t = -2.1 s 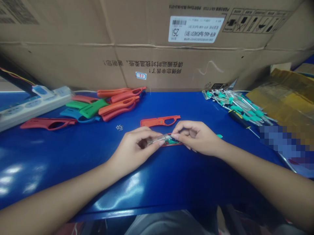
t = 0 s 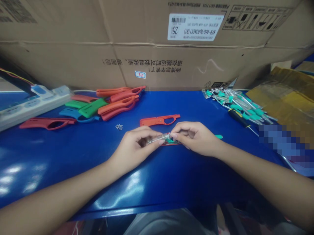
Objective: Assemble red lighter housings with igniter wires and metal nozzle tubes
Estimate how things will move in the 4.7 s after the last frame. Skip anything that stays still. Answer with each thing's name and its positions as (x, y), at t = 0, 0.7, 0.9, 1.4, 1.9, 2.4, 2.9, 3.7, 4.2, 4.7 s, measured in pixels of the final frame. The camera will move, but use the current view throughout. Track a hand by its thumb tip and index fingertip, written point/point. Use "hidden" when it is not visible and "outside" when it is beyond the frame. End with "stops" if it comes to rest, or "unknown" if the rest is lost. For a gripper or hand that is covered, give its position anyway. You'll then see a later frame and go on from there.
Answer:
metal nozzle tube with green collar: (219, 137) (218, 138) (220, 137) (221, 135) (220, 136) (214, 133) (205, 130) (214, 129) stops
left hand: (163, 141)/(164, 138) (162, 141)/(163, 135) (159, 142)/(160, 137) (156, 143)/(157, 141) (157, 144)/(159, 141) (156, 143)/(160, 142) (157, 144)/(158, 143) (159, 148)/(168, 141) stops
right hand: (170, 136)/(172, 139) (171, 135)/(173, 139) (172, 131)/(175, 136) (173, 128)/(175, 135) (174, 129)/(176, 135) (175, 139)/(166, 135) (173, 152)/(161, 139) (176, 140)/(175, 140) stops

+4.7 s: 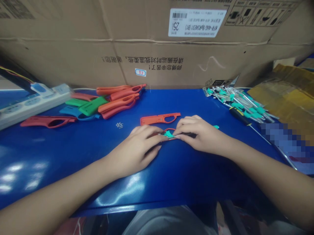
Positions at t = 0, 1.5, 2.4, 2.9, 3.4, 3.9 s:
red lighter housing half with green trigger: (165, 135) (167, 137) (168, 140) (165, 141) (165, 143) (166, 144)
red lighter housing cover half: (160, 119) (160, 119) (162, 120) (168, 123) (168, 133) (166, 140)
metal nozzle tube with green collar: (216, 127) hidden (196, 141) (196, 141) (209, 138) (222, 135)
left hand: (158, 146)/(170, 140) (158, 145)/(172, 141) (160, 148)/(173, 144) (154, 134)/(163, 124) (155, 143)/(159, 135) (155, 147)/(158, 142)
right hand: (176, 136)/(174, 138) (180, 139)/(181, 142) (184, 124)/(175, 124) (179, 121)/(182, 120) (175, 139)/(170, 129) (175, 146)/(172, 138)

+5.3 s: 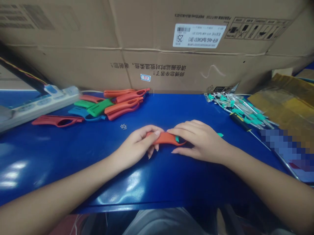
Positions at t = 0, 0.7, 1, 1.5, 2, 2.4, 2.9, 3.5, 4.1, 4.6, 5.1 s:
red lighter housing half with green trigger: (167, 142) (165, 141) (163, 136) (161, 130) (160, 129) (162, 133) (159, 135) (162, 134) (164, 138) (165, 138) (174, 146)
red lighter housing cover half: (167, 138) (165, 139) (163, 134) (161, 129) (160, 128) (162, 131) (159, 134) (162, 132) (164, 136) (166, 136) (174, 144)
metal nozzle tube with green collar: (220, 135) (203, 127) (198, 125) (191, 122) (193, 121) (186, 128) (186, 130) (190, 126) (191, 132) (206, 136) (207, 132)
black and yellow screwdriver: (244, 126) (244, 126) (244, 126) (244, 126) (244, 126) (244, 126) (244, 126) (244, 126) (244, 126) (251, 131) (207, 92)
left hand: (162, 133)/(165, 135) (163, 147)/(168, 140) (160, 143)/(164, 135) (157, 136)/(159, 131) (156, 134)/(159, 127) (157, 137)/(162, 128) (162, 141)/(161, 141) (161, 138)/(159, 129) (160, 143)/(154, 138) (157, 141)/(159, 134) (162, 157)/(168, 147)
right hand: (173, 149)/(169, 134) (178, 144)/(176, 136) (184, 134)/(183, 132) (192, 127)/(189, 116) (196, 121)/(193, 121) (183, 132)/(177, 123) (183, 133)/(180, 131) (186, 128)/(186, 127) (187, 134)/(189, 135) (225, 115)/(233, 112) (198, 97)/(209, 93)

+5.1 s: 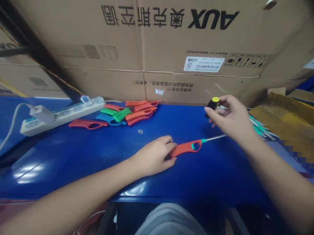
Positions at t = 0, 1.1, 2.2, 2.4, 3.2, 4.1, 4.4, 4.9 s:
black and yellow screwdriver: (213, 106) (151, 126) (206, 119) (206, 119) (206, 120) (202, 123) (199, 125) (196, 127)
small silver screw: hidden (135, 134) (183, 127) (182, 127) (182, 128) (177, 136) (175, 140) (176, 143)
left hand: (175, 159)/(179, 150) (177, 162)/(177, 155) (139, 147)/(139, 144) (138, 143)/(137, 141) (147, 136)/(148, 134) (181, 144)/(180, 135) (180, 143)/(178, 145) (178, 146)/(178, 146)
right hand: (205, 109)/(214, 106) (160, 121)/(159, 123) (212, 108)/(213, 113) (212, 109)/(213, 113) (211, 111)/(213, 113) (207, 112)/(207, 116) (203, 114)/(203, 119) (201, 115)/(201, 120)

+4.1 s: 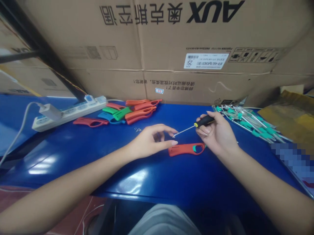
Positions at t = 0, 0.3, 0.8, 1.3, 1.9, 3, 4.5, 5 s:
red lighter housing half with green trigger: (186, 151) (186, 151) (186, 151) (185, 150) (183, 150) (183, 150) (186, 151) (192, 149)
red lighter housing cover half: (186, 149) (186, 149) (186, 149) (185, 148) (183, 148) (183, 148) (186, 149) (192, 147)
metal nozzle tube with green collar: hidden hidden hidden (207, 144) hidden (208, 144) (236, 139) hidden
black and yellow screwdriver: (198, 124) (195, 126) (193, 129) (197, 130) (200, 127) (194, 128) (185, 127) (197, 124)
small silver screw: (174, 136) (171, 140) (171, 143) (172, 148) (172, 146) (173, 145) hidden hidden
left hand: (176, 144)/(177, 135) (175, 144)/(174, 145) (173, 146)/(174, 147) (173, 152)/(175, 153) (176, 154)/(177, 148) (173, 157)/(178, 145) (182, 158)/(185, 148) (184, 156)/(190, 146)
right hand: (206, 112)/(206, 117) (201, 114)/(201, 119) (200, 115)/(199, 121) (197, 123)/(195, 121) (189, 140)/(210, 113) (186, 140)/(199, 113) (182, 134)/(178, 115) (193, 126)/(189, 105)

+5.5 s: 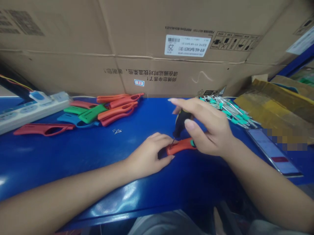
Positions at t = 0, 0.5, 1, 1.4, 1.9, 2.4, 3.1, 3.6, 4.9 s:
black and yellow screwdriver: (182, 123) (186, 128) (181, 126) (183, 129) (185, 129) (187, 129) (190, 127) (182, 130) (183, 133)
left hand: (173, 156)/(180, 147) (173, 156)/(178, 149) (173, 156)/(176, 151) (173, 156)/(176, 150) (173, 156)/(177, 149) (173, 156)/(177, 148) (174, 156)/(179, 146) (174, 156)/(176, 150) (173, 156)/(176, 151)
right hand: (181, 125)/(170, 105) (177, 135)/(167, 115) (182, 132)/(167, 114) (182, 131)/(170, 117) (188, 135)/(170, 114) (181, 133)/(171, 117) (183, 126)/(176, 114) (185, 131)/(171, 117) (185, 137)/(170, 125)

